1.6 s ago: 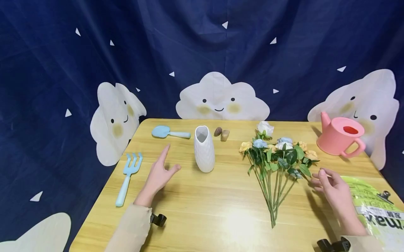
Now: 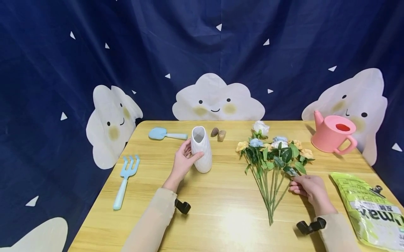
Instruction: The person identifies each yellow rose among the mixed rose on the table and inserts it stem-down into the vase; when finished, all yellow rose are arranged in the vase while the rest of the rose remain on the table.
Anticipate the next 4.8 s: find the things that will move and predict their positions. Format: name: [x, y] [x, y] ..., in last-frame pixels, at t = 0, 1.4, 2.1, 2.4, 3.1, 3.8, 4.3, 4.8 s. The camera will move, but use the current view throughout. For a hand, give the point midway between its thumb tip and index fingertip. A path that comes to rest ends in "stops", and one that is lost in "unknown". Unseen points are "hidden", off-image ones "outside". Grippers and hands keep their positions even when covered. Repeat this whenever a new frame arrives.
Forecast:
yellow rose: [306, 155] [286, 96] [245, 50] [226, 61] [195, 114] [205, 114] stops
right hand: [291, 180] [268, 131] [221, 95] [210, 104] [204, 133] [242, 153] [281, 161] [292, 177]

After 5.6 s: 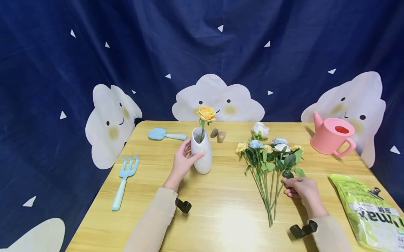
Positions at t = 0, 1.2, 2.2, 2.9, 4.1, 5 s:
yellow rose: [297, 150] [318, 142] [310, 98] [270, 66] [223, 88] [203, 129]
right hand: [283, 182] [304, 175] [284, 142] [234, 114] [207, 129] [236, 153]

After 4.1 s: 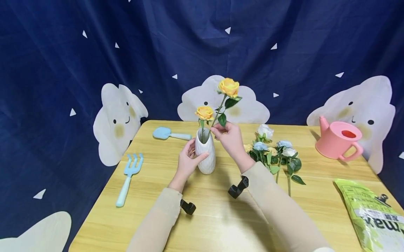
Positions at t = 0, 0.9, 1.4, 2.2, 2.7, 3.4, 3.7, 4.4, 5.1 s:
yellow rose: [229, 90] [208, 130] stops
yellow rose: [272, 152] [272, 152] [272, 152] [272, 152] [272, 152] [289, 139] [301, 125] [284, 99] [268, 59]
right hand: [212, 129] [240, 154] [271, 165] [271, 178] [271, 179] [284, 166] [291, 156] [268, 133] [241, 100]

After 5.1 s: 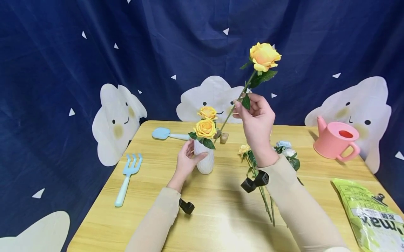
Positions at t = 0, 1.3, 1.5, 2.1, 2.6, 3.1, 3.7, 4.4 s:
yellow rose: [264, 59] [241, 91] [243, 95] [248, 95] [250, 93] [233, 91] [225, 95] [213, 104]
right hand: [238, 100] [218, 119] [219, 121] [221, 120] [223, 119] [215, 120] [220, 121] [240, 132]

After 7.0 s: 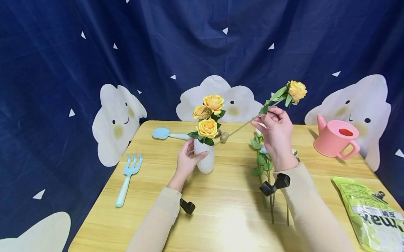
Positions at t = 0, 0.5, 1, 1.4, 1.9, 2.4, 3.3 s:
yellow rose: [295, 92] [284, 90] [279, 87] [274, 85] [257, 89] [250, 91] [250, 93]
right hand: [265, 112] [254, 107] [248, 104] [247, 104] [231, 111] [229, 110] [236, 104]

